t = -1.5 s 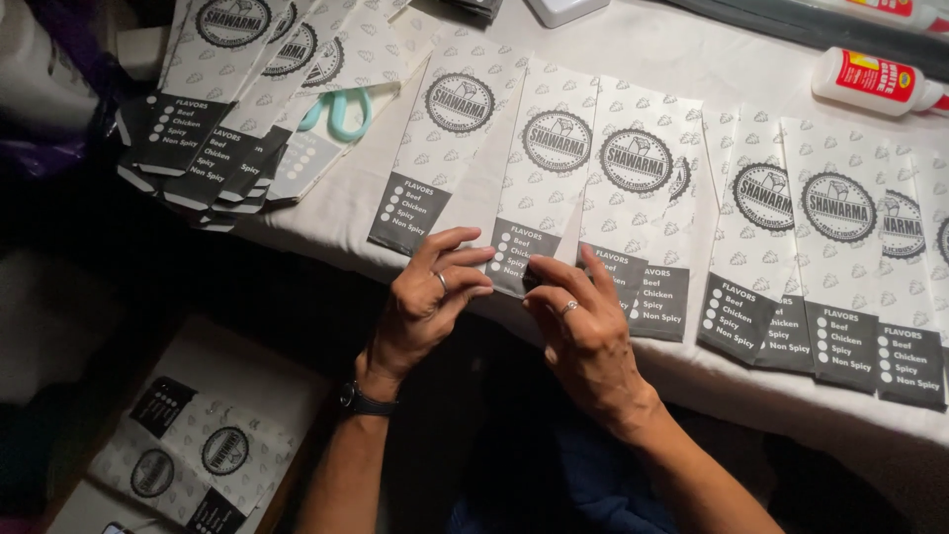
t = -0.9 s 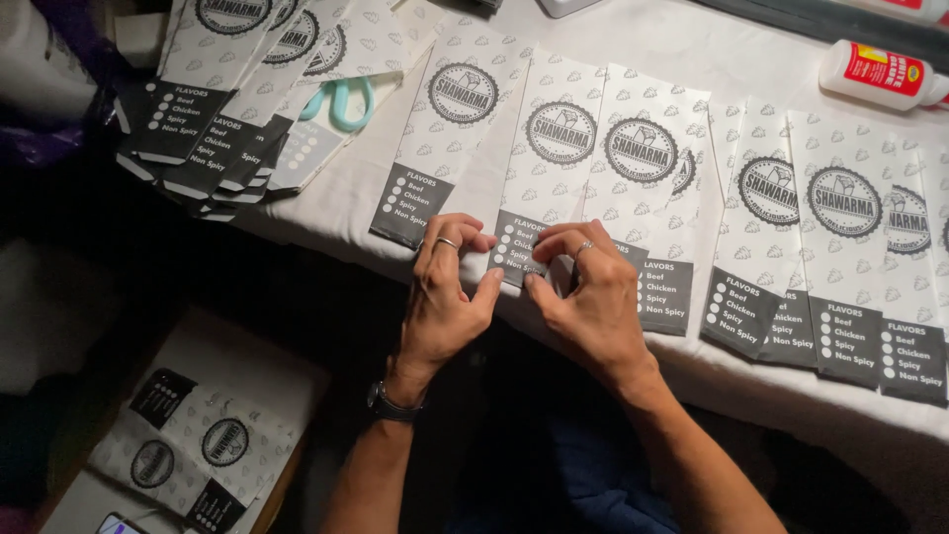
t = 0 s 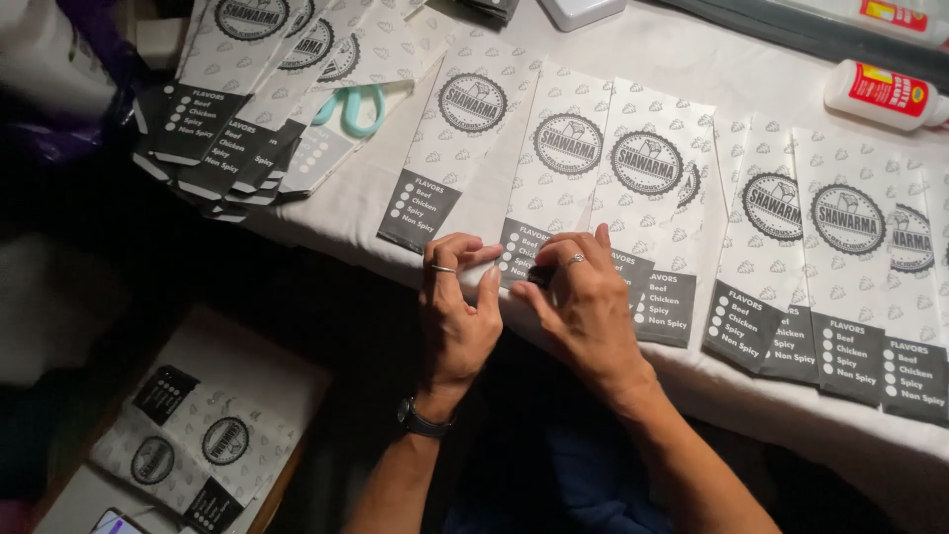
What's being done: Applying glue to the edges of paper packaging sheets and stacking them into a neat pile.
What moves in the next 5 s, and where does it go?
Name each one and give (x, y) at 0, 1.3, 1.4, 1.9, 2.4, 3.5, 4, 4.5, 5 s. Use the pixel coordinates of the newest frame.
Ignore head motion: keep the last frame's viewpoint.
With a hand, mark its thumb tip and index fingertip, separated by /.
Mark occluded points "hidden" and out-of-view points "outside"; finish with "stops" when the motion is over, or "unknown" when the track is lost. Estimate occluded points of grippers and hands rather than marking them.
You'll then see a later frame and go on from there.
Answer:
white and black shawarma paper sleeve: (558, 181) (584, 184) stops
white and black shawarma paper sleeve: (457, 142) (511, 171) (509, 171) (510, 172) stops
left hand: (494, 266)/(484, 249) (458, 286)/(464, 243) (458, 287)/(463, 247) (457, 277)/(456, 275) (459, 262)/(448, 268) (446, 258)/(423, 244) (487, 269)/(436, 241) (443, 252)/(420, 231) (460, 265)/(436, 241)
right hand: (512, 283)/(536, 266) (487, 295)/(483, 272) (489, 293)/(484, 278) (493, 286)/(495, 288) (486, 277)/(501, 286) (486, 283)/(492, 263) (496, 280)/(496, 265) (487, 283)/(495, 265) (514, 294)/(498, 271)

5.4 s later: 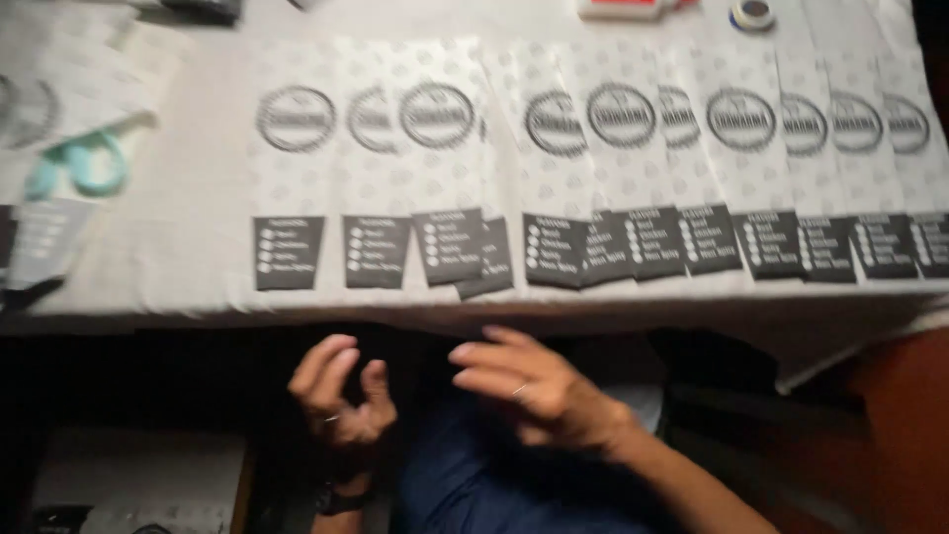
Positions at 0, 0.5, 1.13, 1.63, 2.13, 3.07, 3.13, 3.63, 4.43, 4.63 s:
stack of printed shawarma paper sleeves: (623, 163) (623, 163) (623, 163) (623, 163) (623, 163) (579, 153) (579, 154) (565, 143) (601, 101) (531, 132)
left hand: (371, 365)/(348, 357) (611, 425)/(605, 390) (582, 404)/(601, 397) unknown
right hand: (505, 392)/(463, 381) (625, 410)/(623, 386) (675, 425)/(669, 414) unknown

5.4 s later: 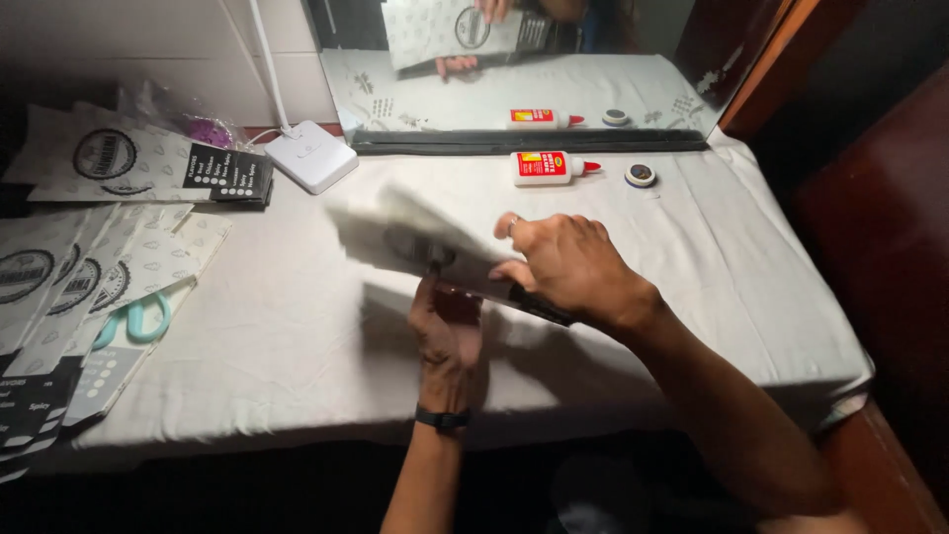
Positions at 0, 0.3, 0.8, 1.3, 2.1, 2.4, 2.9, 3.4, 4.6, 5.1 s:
stack of printed shawarma paper sleeves: (445, 260) (443, 273) (473, 284) (496, 311) (502, 308) (498, 315) (499, 323) (500, 323) (493, 331) (499, 341)
left hand: (434, 257)/(449, 276) (441, 277)/(435, 271) (481, 297)/(452, 259) (438, 360)/(389, 304) (453, 333)/(418, 300) (437, 328)/(412, 295) (438, 322)/(417, 287) (430, 327)/(416, 295) (422, 322)/(407, 288) (432, 340)/(408, 291)
right hand: (514, 268)/(513, 242) (549, 275)/(511, 257) (556, 326)/(596, 252) (583, 323)/(603, 267) (644, 293)/(653, 286) (659, 290)/(646, 287) (635, 316)/(643, 306) (653, 279)/(645, 258) (681, 288)/(644, 248) (635, 314)/(636, 311)

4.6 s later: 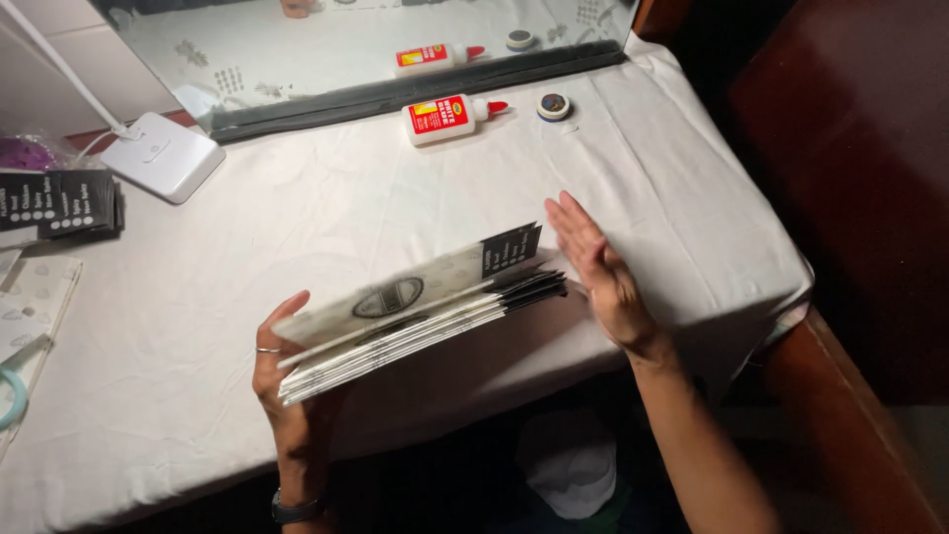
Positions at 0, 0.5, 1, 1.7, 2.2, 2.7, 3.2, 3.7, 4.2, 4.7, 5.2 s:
stack of printed shawarma paper sleeves: (418, 319) (425, 328) (422, 327) (422, 319) (421, 316) (421, 319) (422, 321) (421, 320) (416, 312) (427, 332) (426, 342)
left hand: (328, 330)/(303, 296) (347, 346)/(309, 296) (344, 361)/(308, 299) (320, 337)/(308, 295) (328, 333)/(309, 294) (343, 338)/(307, 298) (346, 338)/(318, 308) (322, 337)/(311, 301) (364, 342)/(321, 306) (379, 359)/(323, 311) (317, 363)/(326, 321)
right hand: (601, 242)/(561, 197) (563, 273)/(563, 269) (565, 263)/(559, 262) (573, 266)/(568, 261) (566, 257)/(563, 254) (566, 275)/(566, 266) (559, 256)/(551, 243) (554, 245)/(551, 238) (548, 298)/(533, 239) (560, 323)/(568, 229) (576, 280)/(576, 281)

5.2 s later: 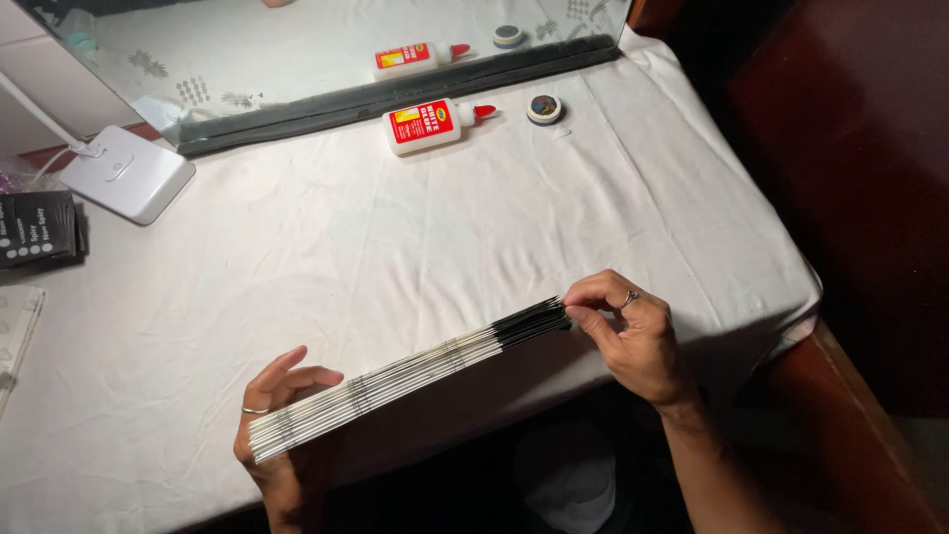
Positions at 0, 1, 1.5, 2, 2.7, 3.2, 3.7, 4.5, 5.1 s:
stack of printed shawarma paper sleeves: (409, 377) (411, 391) (406, 389) (405, 391) (407, 385) (406, 381) (404, 372) (416, 410) (443, 498)
left hand: (293, 401)/(303, 353) (279, 417)/(299, 359) (271, 429)/(295, 358) (280, 410)/(298, 361) (269, 415)/(300, 356) (266, 412)/(300, 356) (299, 400)/(301, 358) (348, 436)/(310, 399) outside/(210, 527)
right hand: (568, 306)/(568, 308) (579, 301)/(573, 303) (570, 317)/(566, 291) (567, 327)/(567, 288) (571, 316)/(563, 294) (558, 308)/(562, 293) (551, 335)/(542, 286) (564, 359)/(570, 348) (600, 450)/(606, 400)

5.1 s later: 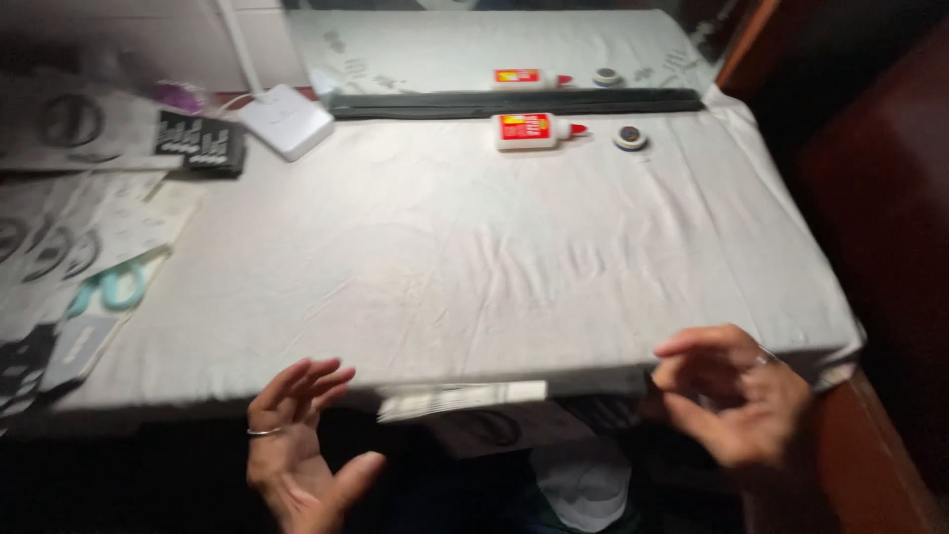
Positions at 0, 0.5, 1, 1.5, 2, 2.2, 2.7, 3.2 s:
stack of printed shawarma paper sleeves: (497, 412) (487, 488) outside (459, 524) (476, 481) (469, 428) (494, 310) (511, 313)
left hand: (402, 458)/(329, 366) outside outside (435, 491)/(413, 505) (466, 471)/(444, 458) (452, 497)/(429, 381) (401, 344)/(390, 287) (427, 353)/(418, 305)
right hand: (641, 400)/(655, 355) (593, 513)/(594, 513) outside (465, 501)/(435, 459) (494, 482)/(445, 439) (529, 409)/(503, 375) (588, 322)/(597, 278) (598, 307)/(601, 279)

